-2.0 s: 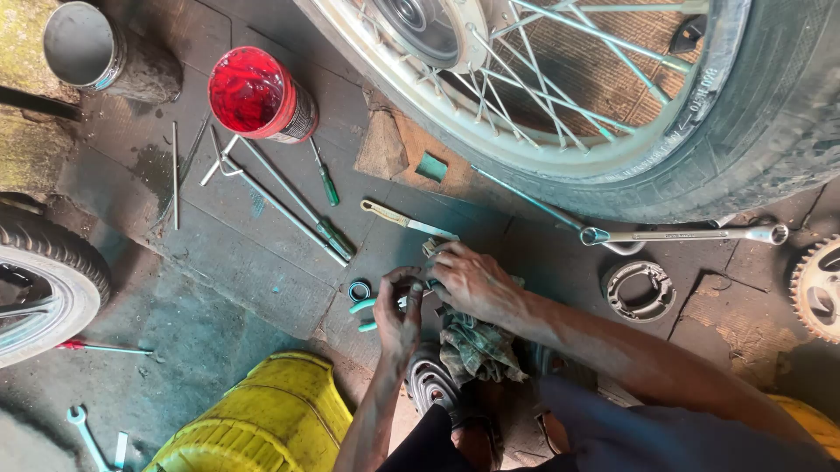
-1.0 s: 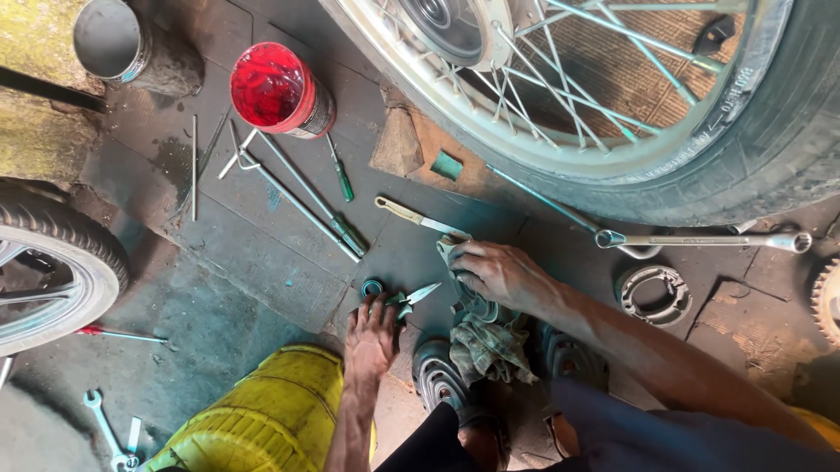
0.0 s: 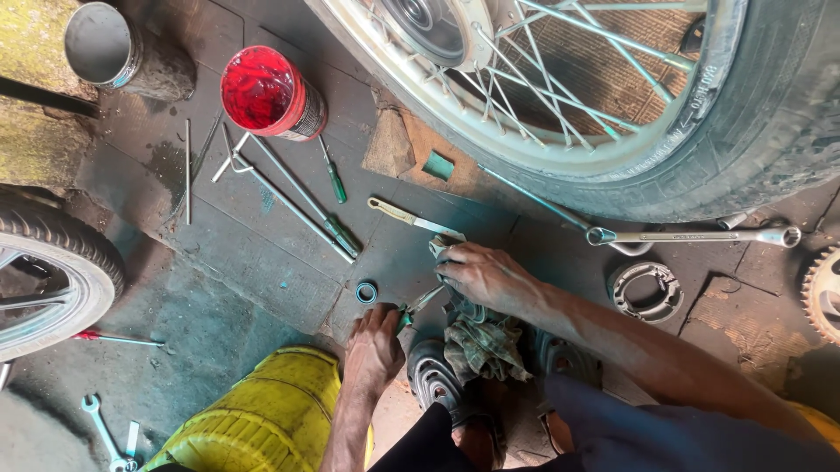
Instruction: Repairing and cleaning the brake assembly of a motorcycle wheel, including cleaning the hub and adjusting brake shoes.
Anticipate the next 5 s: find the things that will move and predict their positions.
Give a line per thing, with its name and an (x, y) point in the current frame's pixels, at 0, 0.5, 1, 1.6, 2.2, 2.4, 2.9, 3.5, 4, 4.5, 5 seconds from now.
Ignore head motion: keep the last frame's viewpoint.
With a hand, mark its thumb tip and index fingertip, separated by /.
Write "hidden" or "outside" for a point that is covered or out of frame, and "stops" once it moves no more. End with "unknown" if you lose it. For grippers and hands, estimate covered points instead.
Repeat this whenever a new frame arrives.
teal-handled needle-nose pliers: (407, 313) (405, 313) (403, 299) (398, 292) (405, 304) (408, 315) (416, 313) (408, 307) (414, 311) (408, 309) (416, 316)
left hand: (388, 337)/(398, 314) (385, 333)/(397, 323) (384, 308)/(388, 304) (383, 291)/(377, 293) (392, 316)/(393, 308) (411, 321)/(405, 322) (406, 330)/(409, 323) (394, 322)/(396, 315) (404, 333)/(407, 322) (395, 329)/(398, 318) (403, 351)/(404, 336)
right hand: (450, 286)/(440, 273) (453, 286)/(440, 273) (454, 278)/(446, 274) (451, 282)/(451, 270) (448, 285)/(451, 282) (444, 281)/(448, 286) (450, 279)/(438, 275) (444, 284)/(442, 275) (455, 273)/(442, 268) stops

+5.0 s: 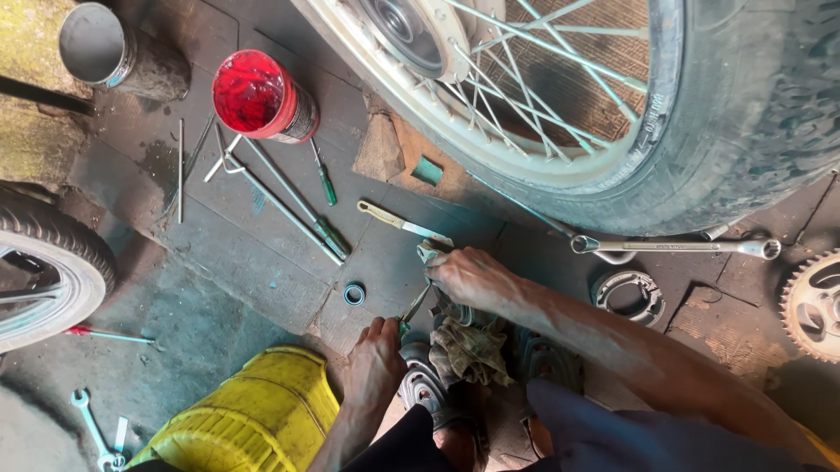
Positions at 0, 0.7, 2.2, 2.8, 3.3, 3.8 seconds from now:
left hand: (392, 353)/(393, 338) (385, 340)/(387, 340) (377, 340)/(377, 339) (375, 345)/(383, 346) (390, 352)/(397, 341) (407, 340)/(408, 327)
right hand: (450, 279)/(430, 277) (446, 282)/(437, 282) (445, 285)/(443, 289) (450, 284)/(433, 278) (449, 284)/(439, 275) (450, 273)/(445, 260)

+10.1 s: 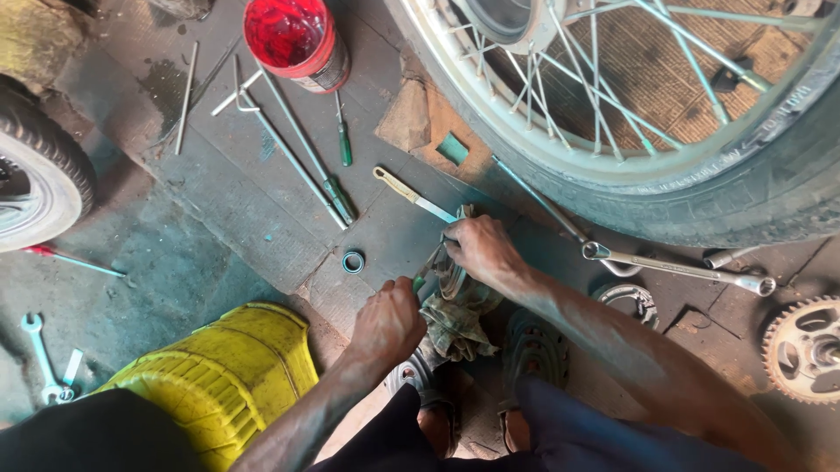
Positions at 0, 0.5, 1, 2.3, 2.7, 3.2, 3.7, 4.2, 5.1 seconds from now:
teal-handled needle-nose pliers: (421, 278) (424, 274) (416, 275) (428, 299) (426, 293) (427, 287) (431, 283) stops
left hand: (405, 309)/(404, 302) (417, 303)/(408, 304) (402, 308)/(394, 300) (421, 333)/(424, 317) (419, 322)/(423, 300) (420, 317)/(425, 293) (425, 315)/(427, 284) (424, 312)/(431, 285) (425, 307)/(429, 275)
right hand: (451, 247)/(446, 233) (451, 248)/(446, 236) (446, 244)/(448, 232) (453, 247)/(454, 240) (457, 247)/(455, 242) (460, 246)/(453, 246) (457, 242)/(452, 237) (456, 243)/(459, 246) (450, 240)/(447, 238)

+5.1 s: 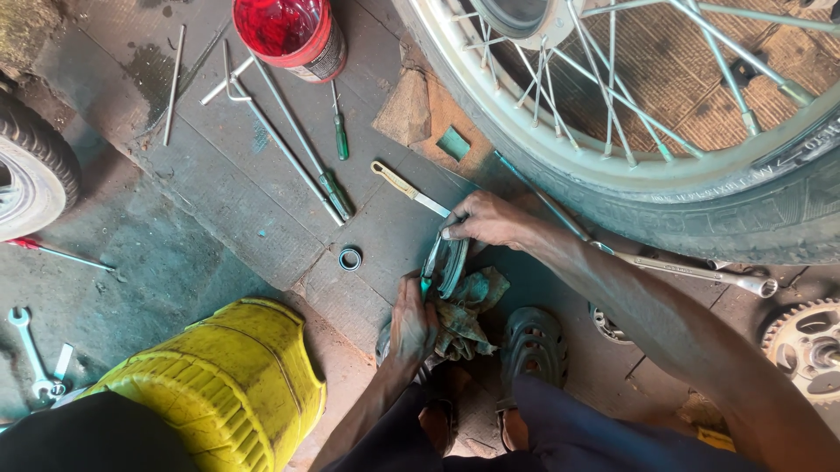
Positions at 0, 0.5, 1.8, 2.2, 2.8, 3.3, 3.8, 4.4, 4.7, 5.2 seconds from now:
left hand: (421, 305)/(425, 272) (424, 308)/(425, 303) (436, 312)/(429, 299) (424, 310)/(425, 297) (430, 309)/(427, 295) (430, 308)/(430, 289) (432, 307)/(430, 294) (414, 320)/(417, 294) (417, 317)/(419, 290) (413, 319)/(419, 297)
right hand: (446, 236)/(443, 233) (446, 233)/(444, 233) (450, 236)/(448, 224) (446, 240)/(443, 223) (449, 238)/(448, 226) (448, 240)/(447, 226) (449, 236)/(446, 223) (438, 250)/(437, 223) (441, 261)/(440, 224) (455, 219)/(442, 207)

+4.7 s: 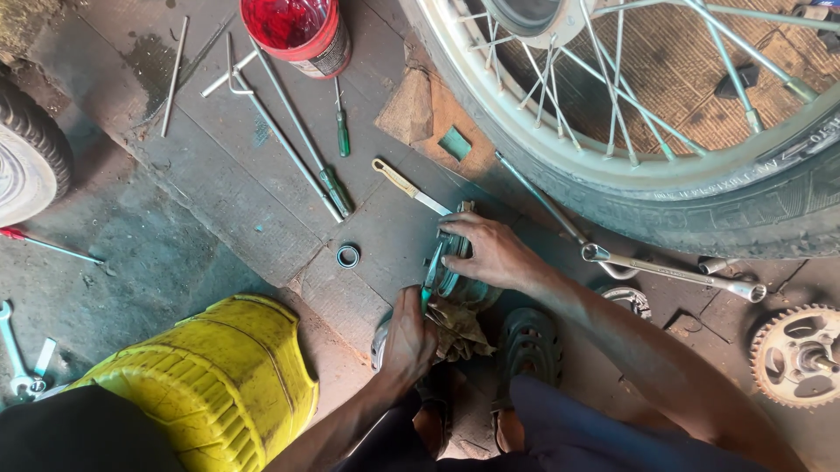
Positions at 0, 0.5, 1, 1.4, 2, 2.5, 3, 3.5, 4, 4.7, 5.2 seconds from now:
teal-handled needle-nose pliers: (428, 285) (425, 287) (409, 276) (388, 246) (379, 232) (379, 232) (379, 232) (379, 232) (379, 232) hidden hidden
round metal brake backing plate: (450, 256) (452, 256) (456, 256) (456, 250) (458, 245) (470, 246) (457, 221) (481, 229) (451, 219) (485, 225) (508, 222)
dirty crumpled rag: (459, 321) (459, 321) (459, 321) (459, 321) (458, 324) (468, 346) (474, 341) stops
left hand: (419, 322)/(422, 294) (415, 323)/(421, 301) (406, 300)/(411, 290) (378, 279)/(386, 256) (458, 303)/(450, 200) (475, 301)/(480, 207) (487, 222)/(421, 182) outside outside (421, 236)/(467, 201) (483, 227)/(484, 200)
right hand: (445, 266)/(444, 228) (460, 224)/(447, 212) (458, 238)/(448, 230) (464, 232)/(457, 202) (482, 301)/(488, 273) (511, 362)/(512, 340) (460, 297)/(483, 210) (550, 230)/(505, 245) (513, 212)/(481, 233) (535, 254)/(520, 246) (520, 269)/(519, 222)

